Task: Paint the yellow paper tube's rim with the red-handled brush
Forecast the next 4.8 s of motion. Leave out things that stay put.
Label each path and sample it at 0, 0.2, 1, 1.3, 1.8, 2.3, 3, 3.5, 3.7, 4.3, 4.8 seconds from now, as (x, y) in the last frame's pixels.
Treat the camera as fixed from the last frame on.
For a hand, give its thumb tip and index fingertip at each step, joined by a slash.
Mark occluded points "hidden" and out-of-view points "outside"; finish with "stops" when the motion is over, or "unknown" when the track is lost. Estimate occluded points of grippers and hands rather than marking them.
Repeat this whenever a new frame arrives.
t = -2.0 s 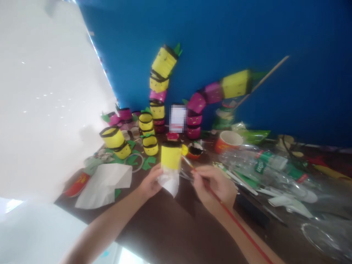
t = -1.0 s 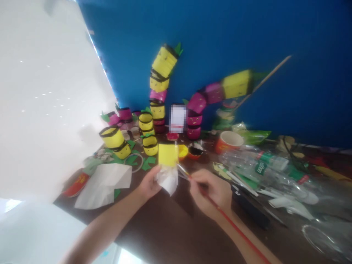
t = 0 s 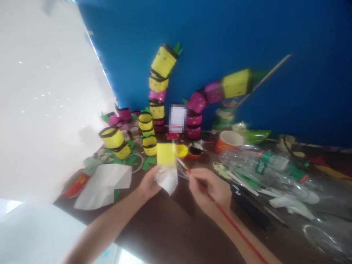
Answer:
red-handled paintbrush: (218, 208) (218, 209) (225, 211) (225, 207) (229, 206) (228, 209) (226, 208) (227, 210) (228, 207) (231, 211) (230, 213)
right hand: (192, 177)/(190, 178) (190, 178)/(188, 180) (193, 178)/(191, 178) (192, 179)/(190, 179) (199, 177)/(196, 178) (197, 180)/(191, 180) (196, 180)/(190, 180) (196, 179)/(190, 180) (199, 177)/(193, 174) (200, 179)/(194, 180) (199, 181)/(194, 183)

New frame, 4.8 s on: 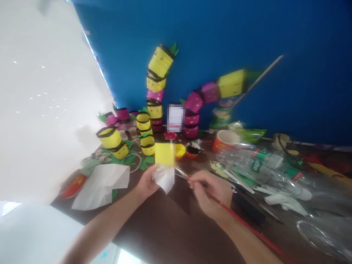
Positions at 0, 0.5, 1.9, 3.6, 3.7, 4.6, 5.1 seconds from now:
red-handled paintbrush: (225, 210) (225, 205) (225, 207) (221, 209) (220, 210) (219, 210) (216, 209)
right hand: (195, 179)/(190, 182) (196, 174)/(191, 168) (198, 176)/(191, 175) (192, 179)/(187, 176) (190, 179)/(185, 177) (192, 179)/(186, 179) (189, 179)/(182, 175)

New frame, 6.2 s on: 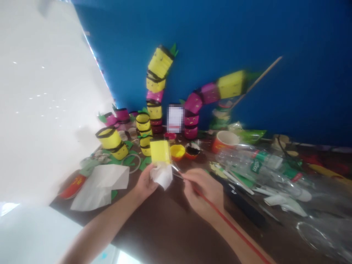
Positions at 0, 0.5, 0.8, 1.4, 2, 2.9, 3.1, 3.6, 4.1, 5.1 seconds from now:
yellow tube with black rim and white tissue: (160, 156) (160, 156) (160, 156) (161, 156) (161, 156) (162, 158) (163, 160) stops
right hand: (190, 182)/(183, 181) (189, 182)/(183, 182) (190, 183)/(184, 182) (190, 182)/(183, 181) (190, 182)/(183, 181) (192, 176)/(186, 168) (191, 176)/(187, 169) (192, 174)/(188, 167) (193, 177)/(187, 173) (192, 175)/(187, 170)

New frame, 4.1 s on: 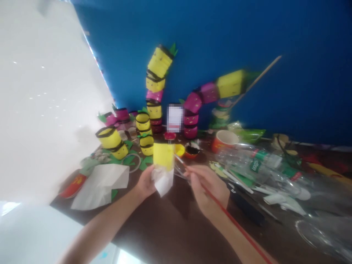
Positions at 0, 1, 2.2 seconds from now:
right hand: (193, 176)/(187, 172) (192, 174)/(186, 169) (191, 178)/(184, 180)

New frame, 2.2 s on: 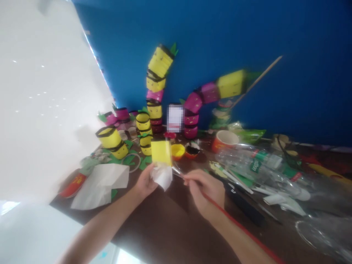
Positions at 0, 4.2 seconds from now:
red-handled paintbrush: (221, 210) (215, 161)
right hand: (191, 178)/(184, 180) (187, 154)/(187, 155)

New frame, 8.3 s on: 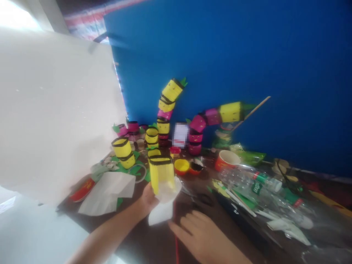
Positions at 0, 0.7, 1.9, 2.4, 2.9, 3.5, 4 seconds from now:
yellow tube with black rim and white tissue: (163, 180) (166, 177) (165, 171) (164, 170) (166, 170) stops
red-handled paintbrush: (177, 248) (222, 184) (225, 172) (222, 173) (216, 173) (214, 176) (214, 178)
left hand: (159, 181)/(160, 184) (160, 183)/(163, 182) (160, 180)/(163, 176) stops
right hand: (181, 226)/(170, 221) (214, 178)/(207, 168) (200, 162)/(198, 162) (199, 165)/(197, 167) (199, 167)/(196, 169) (198, 169)/(195, 172) (198, 169)/(196, 174)

